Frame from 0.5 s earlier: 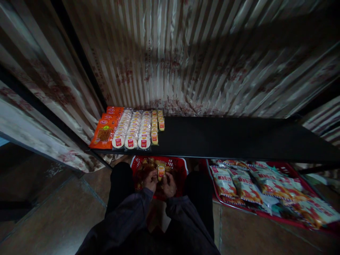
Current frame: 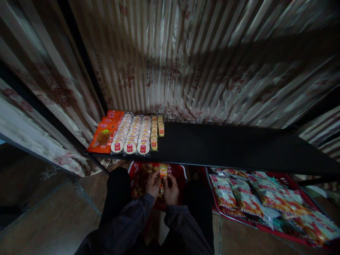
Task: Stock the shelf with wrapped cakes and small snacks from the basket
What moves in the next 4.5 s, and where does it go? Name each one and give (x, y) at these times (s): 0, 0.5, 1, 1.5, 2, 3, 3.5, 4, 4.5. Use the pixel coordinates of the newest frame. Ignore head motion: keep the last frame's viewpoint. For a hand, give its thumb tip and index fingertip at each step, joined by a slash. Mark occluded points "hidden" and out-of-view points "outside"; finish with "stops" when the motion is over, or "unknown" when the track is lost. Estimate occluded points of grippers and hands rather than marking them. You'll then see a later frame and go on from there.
small yellow wrapped snack with red label: (164, 171) (167, 158) (167, 149) (167, 145) (166, 140) hidden hidden (163, 135) (163, 133)
left hand: (160, 180)/(161, 172) (162, 166)/(165, 159) (163, 157)/(165, 151) (165, 153)/(164, 146) (166, 149)/(165, 144) unknown
right hand: (165, 177)/(166, 175) (168, 165)/(168, 162) (168, 155)/(168, 152) (168, 150)/(169, 148) (168, 145)/(168, 143) unknown

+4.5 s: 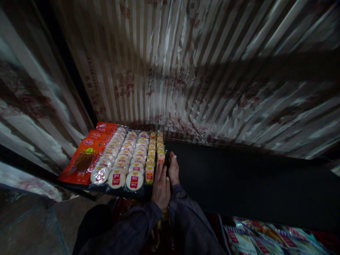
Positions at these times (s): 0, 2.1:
right hand: (175, 156)/(170, 152) (170, 138)/(163, 136)

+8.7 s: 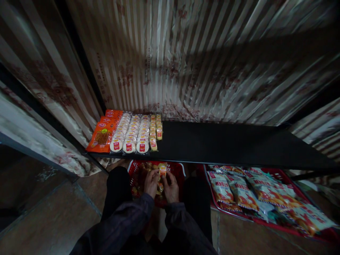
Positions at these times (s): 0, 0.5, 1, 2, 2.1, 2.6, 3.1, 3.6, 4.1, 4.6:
small yellow wrapped snack with red label: (163, 170) (164, 156) (166, 147) (162, 141) (162, 141) (162, 141) (161, 141) (161, 140) stops
left hand: (158, 174)/(160, 171) (159, 162)/(162, 160) (161, 154)/(165, 152) (157, 155)/(160, 147) (157, 154)/(160, 146) (158, 150)/(156, 140) (156, 147)/(154, 137) (156, 145)/(155, 137) (157, 145)/(155, 138) (158, 149)/(159, 138)
right hand: (163, 175)/(164, 171) (166, 161)/(167, 157) (167, 151)/(168, 147) (163, 142)/(164, 139) (163, 142)/(164, 139) (162, 141)/(163, 139) (162, 141)/(163, 139) (162, 141)/(163, 139) (162, 140)/(163, 139) (164, 136)/(162, 135)

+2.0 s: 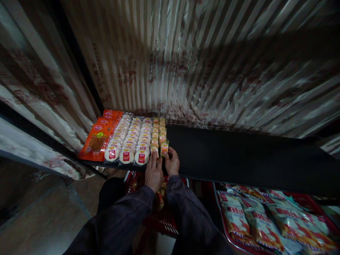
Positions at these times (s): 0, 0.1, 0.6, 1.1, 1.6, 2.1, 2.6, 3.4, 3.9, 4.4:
left hand: (158, 168)/(161, 158) (157, 167)/(162, 157) (159, 163)/(157, 151) (157, 159)/(155, 147) (158, 156)/(156, 146) (159, 156)/(156, 147) (159, 160)/(162, 147) (164, 159)/(164, 148) stops
right hand: (166, 152)/(167, 148) (166, 152)/(167, 148) (165, 151)/(166, 148) (165, 151)/(166, 148) (165, 151)/(165, 148) (164, 150)/(166, 147) (168, 146)/(165, 143) (171, 137)/(168, 136) unknown

